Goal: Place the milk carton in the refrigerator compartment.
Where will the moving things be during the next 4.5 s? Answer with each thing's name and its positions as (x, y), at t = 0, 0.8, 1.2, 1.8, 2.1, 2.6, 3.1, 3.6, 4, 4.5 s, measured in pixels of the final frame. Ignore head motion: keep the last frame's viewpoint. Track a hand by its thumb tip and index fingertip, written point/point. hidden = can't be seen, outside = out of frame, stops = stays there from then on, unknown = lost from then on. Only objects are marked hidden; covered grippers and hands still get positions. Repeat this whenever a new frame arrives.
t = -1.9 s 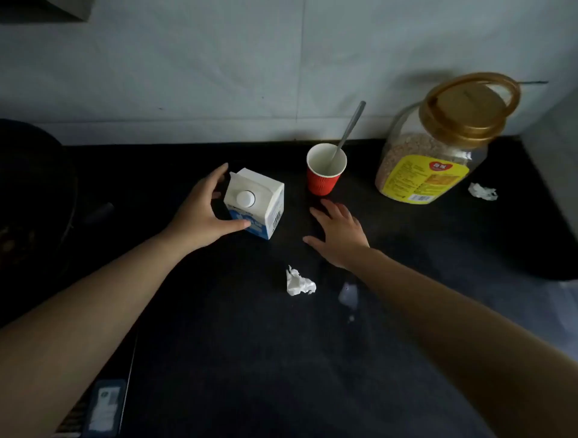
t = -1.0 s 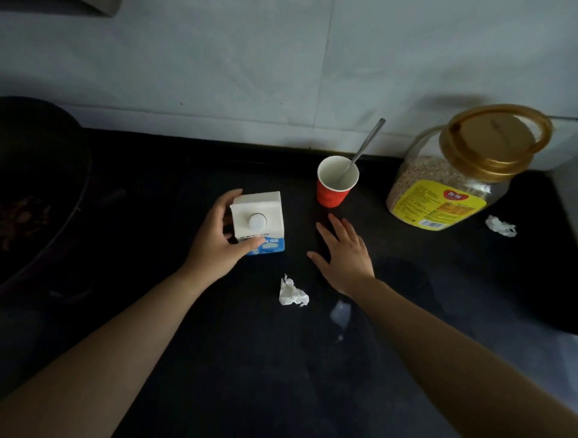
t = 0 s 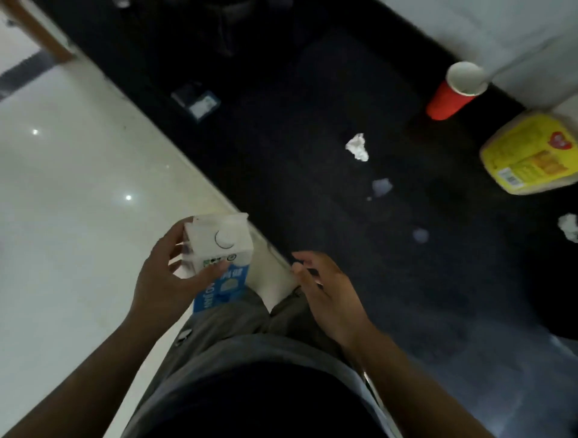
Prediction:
white and blue milk carton: (219, 258) outside outside outside outside hidden hidden hidden hidden hidden
left hand: (226, 268)/(201, 221) outside outside outside outside unknown
right hand: (294, 264)/(291, 253) outside outside outside outside unknown

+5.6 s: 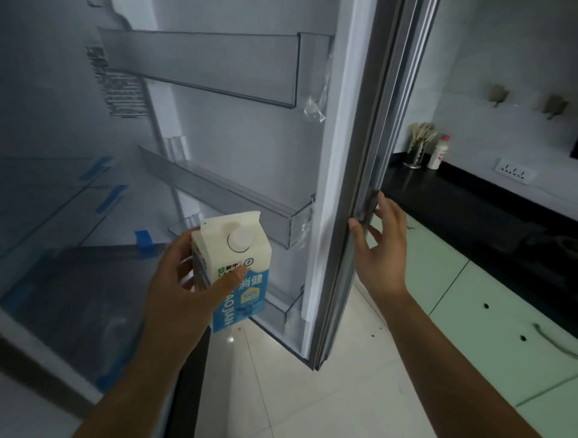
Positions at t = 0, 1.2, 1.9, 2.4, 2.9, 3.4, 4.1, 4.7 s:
white and blue milk carton: (232, 269) (344, 169) (290, 170) (52, 168) outside outside outside outside
gray upper refrigerator door: (271, 163) (303, 118) stops
left hand: (244, 275)/(215, 238) (338, 181)/(302, 165) (280, 187)/(238, 173) (51, 182)/outside outside outside outside (60, 102)/(37, 90)
right hand: (353, 220)/(378, 191) (367, 158)/(370, 141) (295, 151)/(285, 142) (74, 185)/(66, 177) outside outside outside (133, 103)/(127, 89)

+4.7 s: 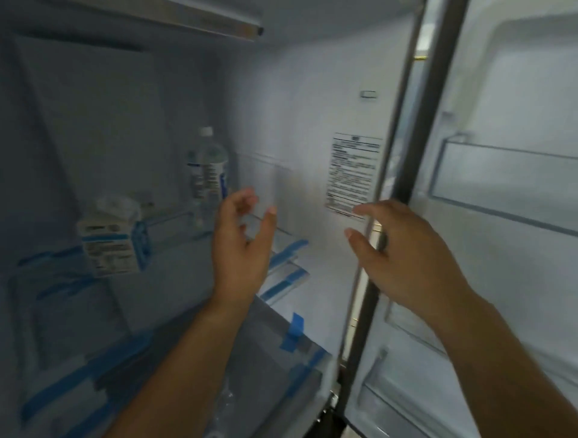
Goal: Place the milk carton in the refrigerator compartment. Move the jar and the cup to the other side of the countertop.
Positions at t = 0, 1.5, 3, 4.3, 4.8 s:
gray upper refrigerator door: (497, 217) (497, 217) hidden outside outside
left hand: (272, 208)/(257, 192) outside/(475, 404) unknown
right hand: (349, 230)/(351, 205) outside unknown

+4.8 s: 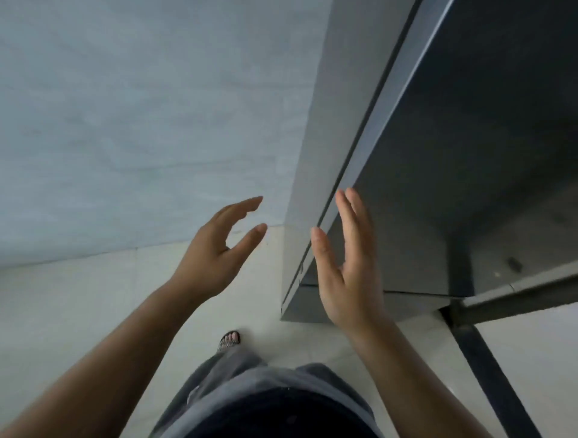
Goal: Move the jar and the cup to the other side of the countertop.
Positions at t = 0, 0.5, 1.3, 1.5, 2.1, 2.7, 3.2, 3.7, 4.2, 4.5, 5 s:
left hand: (267, 225)/(265, 197) outside unknown
right hand: (317, 228)/(337, 191) outside/(181, 427) unknown

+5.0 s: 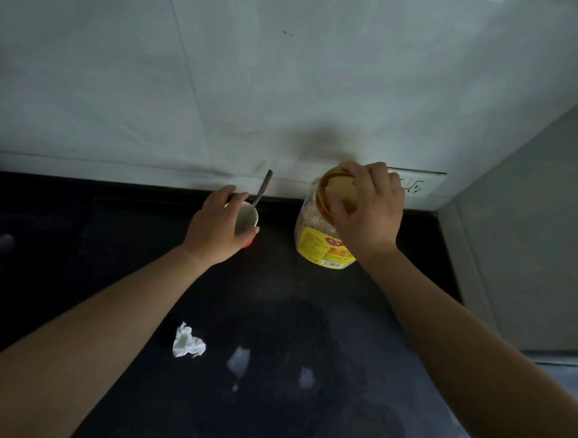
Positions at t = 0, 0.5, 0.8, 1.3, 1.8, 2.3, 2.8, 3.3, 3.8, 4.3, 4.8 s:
oat jar with gold lid and yellow label: (331, 221) (331, 226) (351, 255) outside outside outside hidden hidden hidden hidden hidden
red paper cup: (245, 223) (244, 228) (251, 260) outside outside hidden hidden hidden hidden hidden hidden
long metal spoon: (262, 190) (255, 191) (268, 218) outside hidden hidden hidden hidden hidden hidden hidden
left hand: (256, 230)/(245, 195) (259, 244)/(250, 204) (275, 288)/(263, 229) outside outside unknown
right hand: (333, 188)/(343, 167) (346, 191)/(338, 182) (393, 222)/(378, 219) outside unknown

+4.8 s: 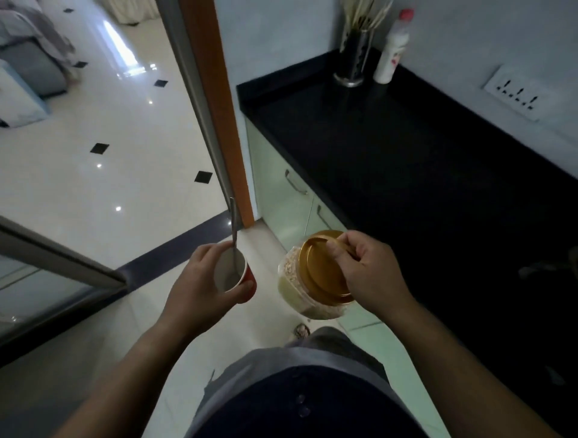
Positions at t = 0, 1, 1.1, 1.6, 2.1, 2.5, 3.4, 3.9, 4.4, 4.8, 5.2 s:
oat jar with gold lid and yellow label: (318, 275) (377, 55) (387, 52) (413, 46) (418, 51) stops
red paper cup: (236, 275) (331, 69) (338, 65) (366, 55) (371, 76) (376, 86) (371, 73) stops
long metal spoon: (234, 230) (348, 46) (355, 42) (385, 31) (391, 58) (390, 72) (392, 72) (392, 56) outside (380, 20) (370, 33)
left hand: (251, 284)/(231, 237) (335, 70)/(344, 56) (342, 65)/(351, 51) (369, 56)/(380, 38) (372, 81)/(381, 65) (376, 90)/(385, 75) (333, 97)/(338, 94) stops
right hand: (329, 244)/(330, 257) (399, 24)/(396, 28) (410, 19)/(408, 24) (434, 11)/(434, 15) (391, 105)/(414, 105) (377, 123)/(398, 118) (391, 70)/(392, 74) (390, 56)/(390, 58) outside (376, 21)/(377, 22) (374, 42)/(379, 48)

